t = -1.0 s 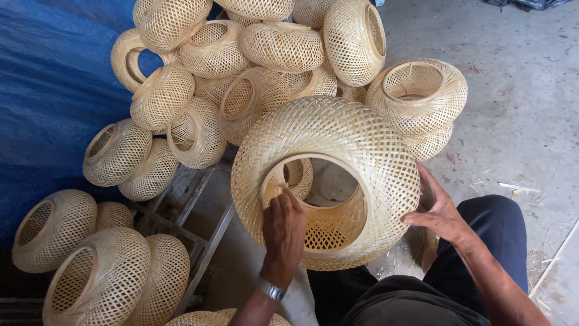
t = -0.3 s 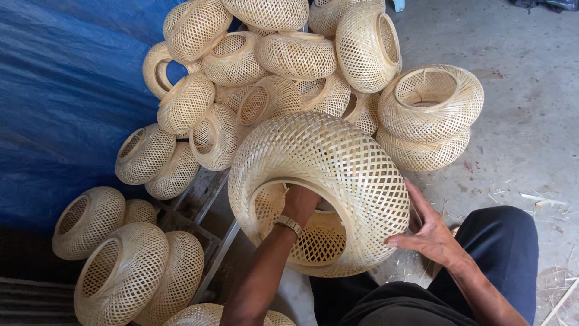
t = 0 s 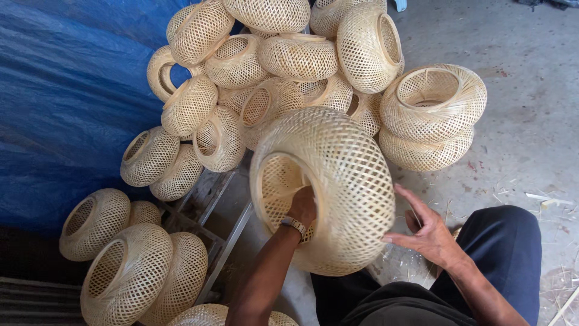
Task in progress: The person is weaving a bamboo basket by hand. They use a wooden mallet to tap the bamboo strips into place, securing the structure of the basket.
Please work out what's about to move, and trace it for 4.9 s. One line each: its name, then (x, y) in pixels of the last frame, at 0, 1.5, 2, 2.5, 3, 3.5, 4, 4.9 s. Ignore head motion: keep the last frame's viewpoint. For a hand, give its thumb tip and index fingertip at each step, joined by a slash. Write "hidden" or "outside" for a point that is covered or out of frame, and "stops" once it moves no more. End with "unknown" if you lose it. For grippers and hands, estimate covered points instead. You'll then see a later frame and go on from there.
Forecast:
round woven bamboo basket: (323, 190) (358, 197) (327, 117) (315, 140) (312, 144) (311, 149) (315, 158) (295, 148)
knife with wooden handle: hidden (421, 236) (431, 263) (434, 248) (388, 202) (389, 200) (390, 197) (377, 194)
left hand: (319, 200)/(318, 198) (344, 146)/(355, 142) (319, 114)/(322, 101) (318, 127)/(322, 121) (329, 145)/(327, 131) (333, 150)/(331, 137) (332, 154)/(331, 142) (310, 151)/(309, 136)
right hand: (387, 241)/(398, 187) (377, 248)/(369, 241) (430, 216)/(413, 220) (415, 196)/(414, 180) (361, 169)/(382, 133) (365, 165)/(379, 132) (368, 163)/(373, 133) (353, 177)/(361, 135)

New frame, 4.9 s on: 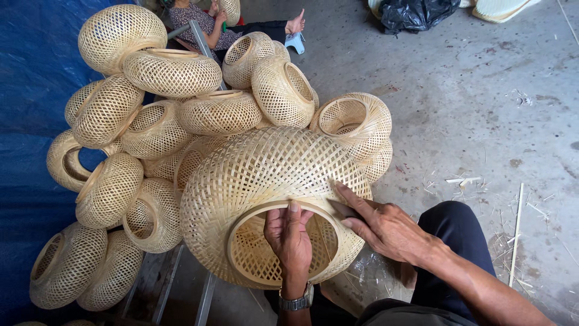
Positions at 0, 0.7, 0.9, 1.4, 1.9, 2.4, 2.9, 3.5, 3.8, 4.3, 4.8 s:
round woven bamboo basket: (276, 207) (263, 227) (259, 230) (261, 234) (276, 235) (273, 235) (272, 232) (279, 215) (277, 219) (272, 223) (269, 223)
knife with wooden handle: (373, 231) (378, 218) (384, 202) (384, 219) (388, 210) (405, 202) (407, 244) (387, 225) (390, 209) (388, 207) (391, 211)
left hand: (292, 206)/(285, 191) (285, 218)/(284, 204) (278, 223)/(278, 208) (271, 225)/(274, 211) (278, 226)/(282, 213) (278, 228)/(280, 215) (265, 217)/(258, 200) (261, 216)/(261, 207) (253, 216)/(254, 210) (252, 217)/(249, 204) (249, 214)/(248, 203)
right hand: (345, 221)/(337, 178) (338, 214)/(316, 190) (347, 202)/(326, 178) (335, 246)/(307, 210) (333, 246)/(298, 220) (352, 166)/(349, 146) (359, 207)/(355, 198) (338, 228)/(328, 207) (344, 218)/(328, 185) (337, 226)/(311, 208) (349, 207)/(340, 181)

